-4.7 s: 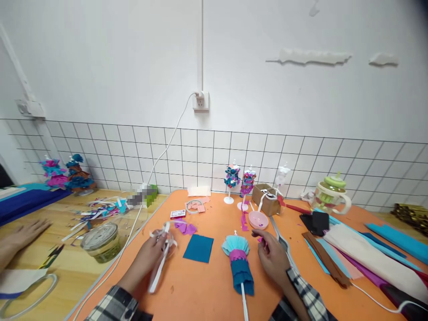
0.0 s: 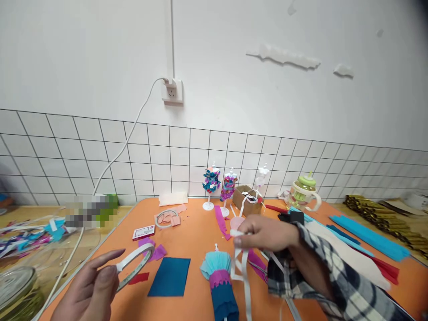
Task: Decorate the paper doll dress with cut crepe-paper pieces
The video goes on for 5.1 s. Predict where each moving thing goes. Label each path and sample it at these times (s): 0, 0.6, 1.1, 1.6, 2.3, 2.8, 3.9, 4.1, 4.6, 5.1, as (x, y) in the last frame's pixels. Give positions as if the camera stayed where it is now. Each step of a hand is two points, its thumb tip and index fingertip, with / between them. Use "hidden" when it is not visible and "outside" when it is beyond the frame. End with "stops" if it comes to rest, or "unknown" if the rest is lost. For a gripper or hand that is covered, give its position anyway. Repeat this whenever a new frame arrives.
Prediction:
roll of white double-sided tape: hidden hidden (171, 271) (220, 260) (220, 232) (193, 219) (207, 232) (212, 235) (219, 242) (215, 242)
tangle of white tape backing strips: (241, 259) (245, 199) (249, 199) stops
right hand: (233, 234)/(253, 241) (253, 197)/(249, 193) (233, 235)/(224, 225) (219, 293)/(212, 281) (237, 251)/(235, 255) (247, 245)/(238, 252) (236, 248)/(237, 249) (244, 249)/(244, 246) (242, 253)/(233, 254) (265, 255)/(250, 247)

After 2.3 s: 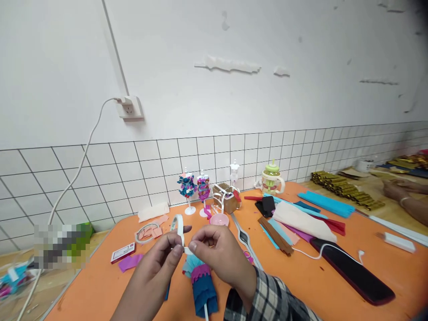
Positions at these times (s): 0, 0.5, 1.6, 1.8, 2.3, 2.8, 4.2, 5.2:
roll of white double-sided tape: (177, 232) (152, 226) (166, 234) (172, 236) (175, 240) (173, 241) (184, 257) (180, 257)
left hand: (181, 243)/(184, 247) (183, 252)/(175, 259) (179, 250)/(183, 246) (180, 250)/(185, 245) (190, 262)/(189, 248) (186, 257)/(188, 255) (182, 255)/(179, 275) (174, 246)/(178, 248)
right hand: (191, 243)/(191, 248) (193, 236)/(192, 244) (190, 242)/(193, 242) (195, 240)/(196, 238) (192, 244)/(185, 246) (211, 240)/(197, 237) (197, 245)/(196, 249) (197, 252)/(194, 253)

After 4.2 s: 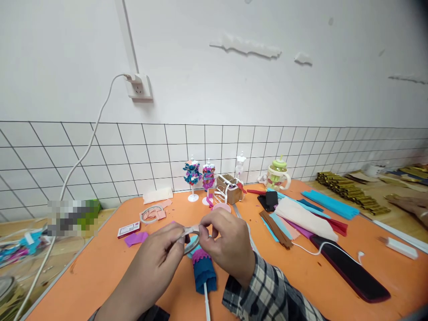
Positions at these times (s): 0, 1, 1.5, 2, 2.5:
roll of white double-sided tape: (189, 239) (186, 239) (183, 249) (184, 263) (179, 259)
left hand: (188, 236)/(184, 255) (181, 227)/(183, 230) (186, 232)/(183, 247) (191, 239)/(192, 254) (187, 239)/(187, 250)
right hand: (202, 228)/(201, 232) (202, 235)/(200, 236) (200, 237)/(199, 239) (205, 229)/(204, 234) (195, 235)/(190, 232)

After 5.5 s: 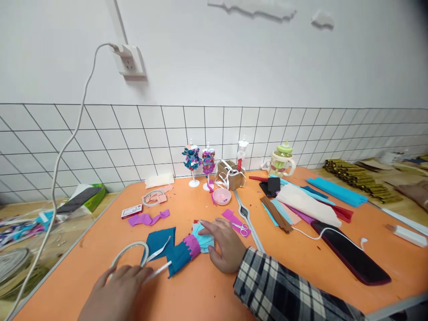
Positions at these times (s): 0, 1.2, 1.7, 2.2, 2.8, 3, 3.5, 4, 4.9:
mini mannequin in blue and magenta paper dress: (190, 247) (196, 255) stops
right hand: (212, 251)/(202, 224) (201, 241)/(193, 219) (218, 252)/(203, 244) (212, 256)/(197, 248) (211, 255)/(196, 248) (210, 253)/(197, 248) (210, 247)/(197, 245) (206, 236)/(191, 225) (200, 239)/(196, 238)

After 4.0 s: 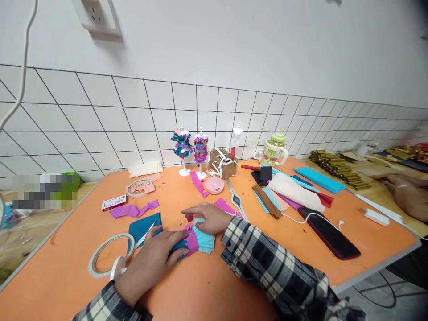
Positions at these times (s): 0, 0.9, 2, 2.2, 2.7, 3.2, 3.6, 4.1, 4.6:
right hand: (198, 225)/(183, 214) (192, 228)/(188, 228) (193, 235)/(189, 234) (193, 233)/(190, 233) (193, 237)/(189, 236) (192, 238)/(190, 237) (192, 237)/(191, 237) (196, 238)/(191, 234) (205, 228)/(198, 223)

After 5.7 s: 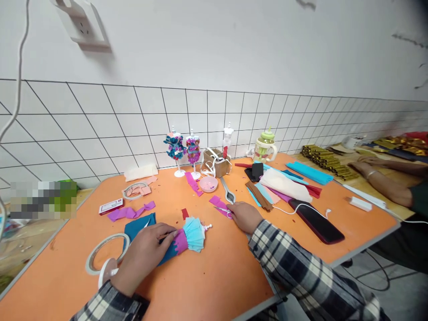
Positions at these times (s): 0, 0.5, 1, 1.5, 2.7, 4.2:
small silver scissors: (225, 211) (227, 209) (222, 209) (197, 224) (200, 221) (202, 222)
right hand: (233, 214)/(229, 211) (233, 213)/(230, 210) (230, 219)/(223, 195) (206, 237)/(196, 222) (203, 228)/(197, 221) (203, 230)/(197, 226)

